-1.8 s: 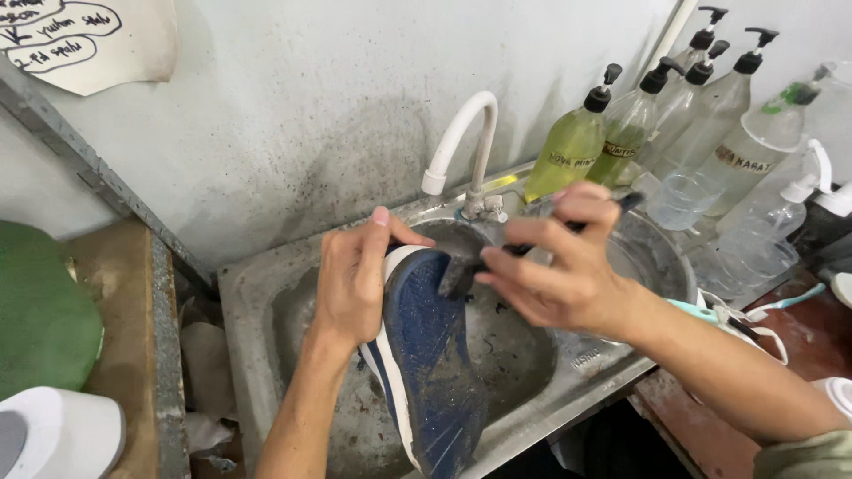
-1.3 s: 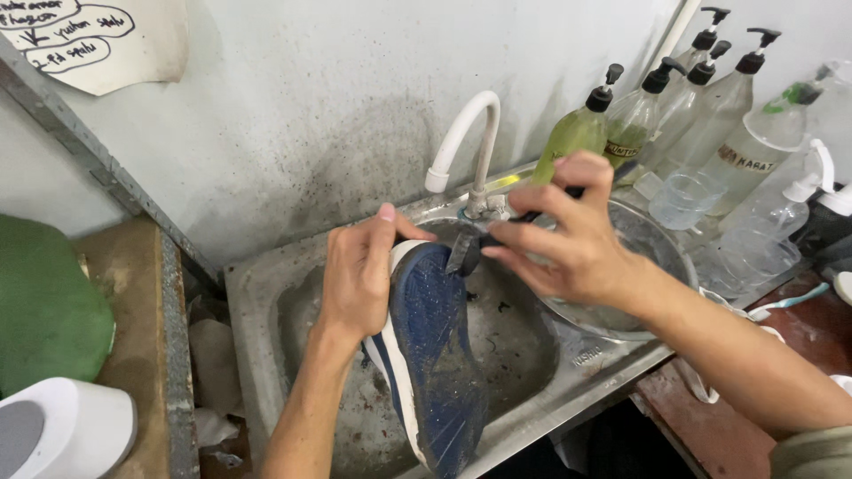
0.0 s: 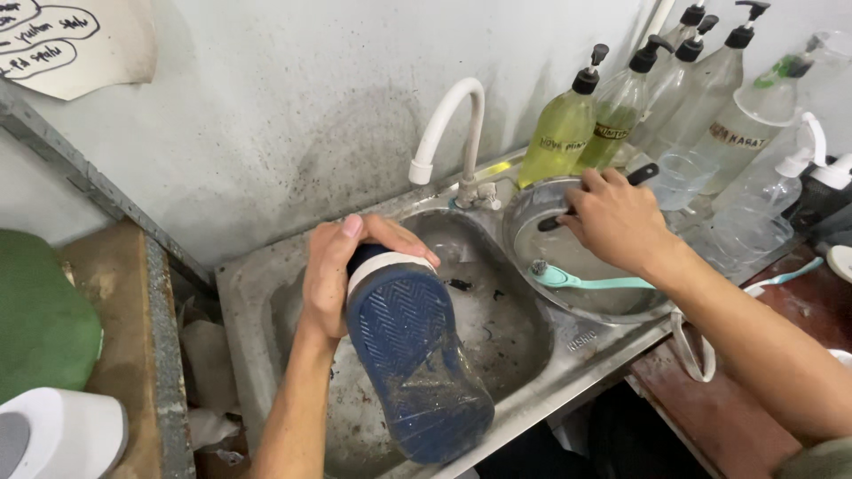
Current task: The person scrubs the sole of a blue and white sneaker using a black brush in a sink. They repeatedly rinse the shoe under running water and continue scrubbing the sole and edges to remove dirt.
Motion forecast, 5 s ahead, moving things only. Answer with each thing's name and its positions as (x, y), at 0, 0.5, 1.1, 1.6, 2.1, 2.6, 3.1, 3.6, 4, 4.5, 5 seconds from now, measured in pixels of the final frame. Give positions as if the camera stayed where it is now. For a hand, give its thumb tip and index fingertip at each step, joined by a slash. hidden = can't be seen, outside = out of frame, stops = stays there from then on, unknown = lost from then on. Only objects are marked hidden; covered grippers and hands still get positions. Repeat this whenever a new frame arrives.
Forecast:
black scrubbing brush: (598, 198) (599, 176) (514, 225) (505, 250) (512, 246) (527, 207) (507, 245) (507, 241) (512, 212) (510, 217) (498, 252)
left hand: (349, 220)/(424, 259) (361, 204)/(428, 242) (358, 199)/(415, 232) (348, 198)/(410, 228) stops
right hand: (568, 220)/(580, 209) (559, 193)/(556, 183) (456, 261)/(466, 263) (450, 281)/(460, 287) (456, 277)/(465, 284) (472, 232)/(480, 236) (461, 277)/(460, 257) (460, 280)/(464, 261) (464, 240)/(470, 227) (461, 248)/(466, 237) (455, 287)/(461, 279)

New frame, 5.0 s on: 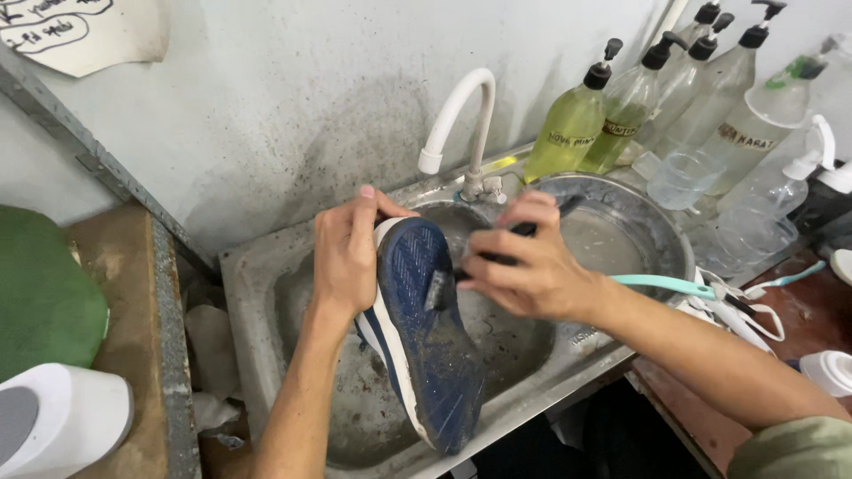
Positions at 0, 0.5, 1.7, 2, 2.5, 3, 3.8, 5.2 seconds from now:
black scrubbing brush: (506, 246) (510, 252) (511, 256) (508, 257) (555, 190) (610, 210) (500, 229) (493, 219)
left hand: (360, 187)/(414, 221) (361, 188)/(412, 223) (362, 188)/(411, 221) (359, 189)/(410, 222) (370, 188)/(421, 224) (371, 193)/(438, 227) (363, 186)/(418, 219) (361, 187)/(415, 221)
right hand: (462, 280)/(468, 272) (464, 287)/(470, 284) (467, 289)/(473, 283) (467, 291)/(470, 285) (501, 218)/(509, 207) (587, 226)/(598, 222) (451, 258)/(453, 259) (439, 261)/(439, 261)

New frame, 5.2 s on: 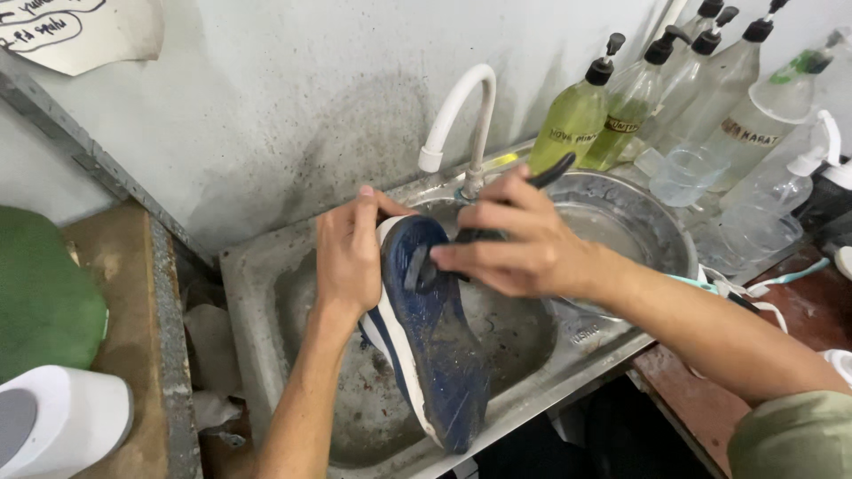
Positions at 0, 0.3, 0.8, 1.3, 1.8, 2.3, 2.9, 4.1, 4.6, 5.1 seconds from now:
black scrubbing brush: (494, 218) (491, 218) (488, 179) (488, 196) (505, 190) (501, 260) (510, 278) (614, 193) (548, 156) (494, 175)
right hand: (440, 261)/(440, 260) (444, 267)/(436, 269) (437, 231)/(431, 237) (434, 248)/(433, 251) (451, 233)/(451, 233) (453, 298)/(455, 301) (468, 321)/(473, 320) (602, 208)/(598, 204) (498, 186)/(507, 161) (435, 240)/(447, 207)

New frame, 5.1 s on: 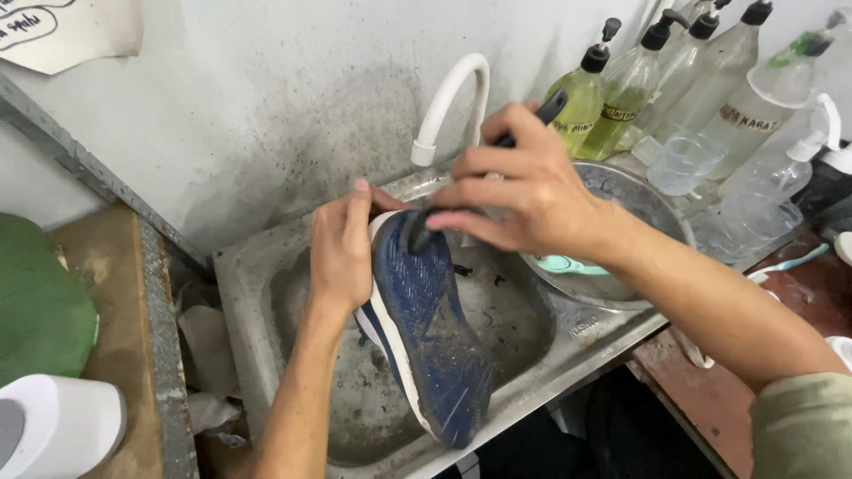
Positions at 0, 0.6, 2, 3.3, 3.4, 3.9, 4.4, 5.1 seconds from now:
black scrubbing brush: (487, 166) (463, 233) (442, 167) (469, 185) (467, 232) (615, 179) (613, 185) (541, 198)
left hand: (359, 181)/(410, 215) (356, 181)/(405, 216) (347, 183)/(386, 230) (354, 180)/(407, 214) (354, 182)/(407, 217) (360, 196)/(422, 230) (374, 186)/(430, 225) (363, 187)/(419, 218)
right hand: (429, 234)/(440, 200) (417, 301)/(429, 275) (392, 219)/(393, 209) (420, 203)/(417, 208) (424, 251)/(418, 252) (588, 195)/(586, 176) (593, 198)/(583, 186) (493, 220)/(500, 225)

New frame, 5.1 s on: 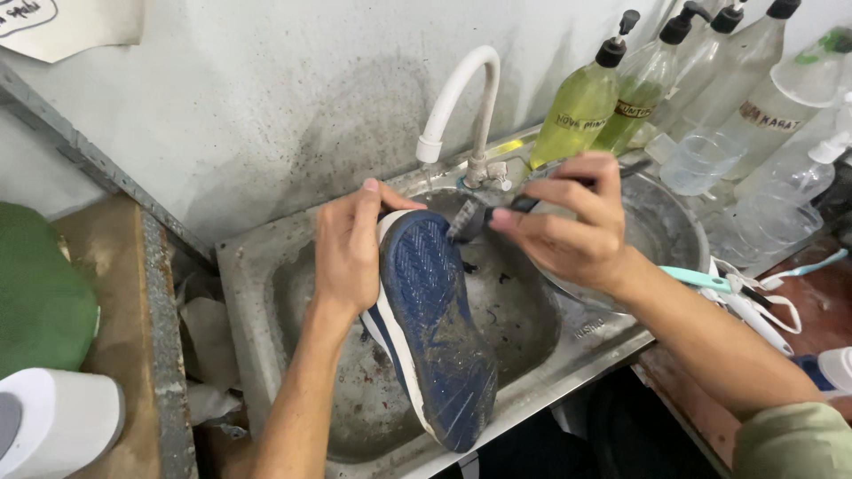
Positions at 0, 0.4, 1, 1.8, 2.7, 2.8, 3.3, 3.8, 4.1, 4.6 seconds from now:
blue and white sneaker: (431, 329) (431, 322) (429, 324) (426, 323) (400, 274) (404, 269) (442, 243) (447, 249) stops
black scrubbing brush: (549, 194) (531, 221) (513, 256) (501, 250) (663, 178) (657, 179) (653, 189) (636, 206) (639, 192) (507, 139)
left hand: (363, 181)/(421, 213) (354, 180)/(412, 212) (354, 178)/(412, 209) (357, 177)/(408, 207) (296, 153)/(364, 164) (307, 150)/(370, 164) (371, 125)/(416, 145) (373, 139)/(416, 146) (381, 140)/(424, 149) (388, 139)/(426, 158)
right hand: (498, 217)/(505, 222) (480, 254)/(491, 264) (464, 286)/(476, 296) (453, 286)/(464, 293) (617, 182)/(623, 174) (612, 184)/(616, 175) (612, 193)/(616, 186) (605, 224)/(606, 219) (604, 202)/(603, 196) (464, 163)/(461, 158)

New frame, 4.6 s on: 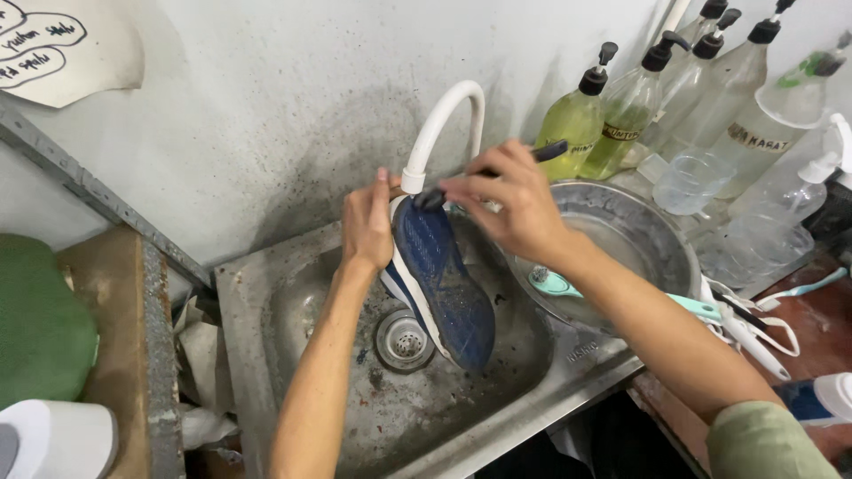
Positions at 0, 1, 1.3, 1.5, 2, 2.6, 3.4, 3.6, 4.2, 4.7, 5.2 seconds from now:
blue and white sneaker: (437, 282) (415, 284) (414, 277) (426, 279) (423, 282) (425, 277) (425, 279) (429, 281) (427, 289) (418, 281) (398, 284)
black scrubbing brush: (490, 173) (459, 210) (464, 221) (478, 186) (472, 206) (467, 217) (480, 188) (474, 196) (476, 177) (463, 221) (523, 230)
left hand: (377, 173)/(416, 189) (369, 169)/(410, 170) (361, 167)/(401, 163) (372, 164)/(411, 164) (376, 168)/(409, 175) (365, 156)/(409, 154) (374, 163)/(410, 164) (374, 160)/(412, 162) (388, 164)/(418, 177) (367, 172)/(403, 170) (328, 173)/(381, 169)
right hand: (449, 196)/(446, 191) (421, 245)/(429, 241) (423, 253)/(435, 252) (435, 208)/(452, 210) (429, 239)/(443, 238) (421, 249)/(436, 251) (440, 217)/(451, 222) (427, 227)/(441, 229) (427, 201)/(442, 204) (421, 252)/(436, 257) (486, 252)/(488, 249)

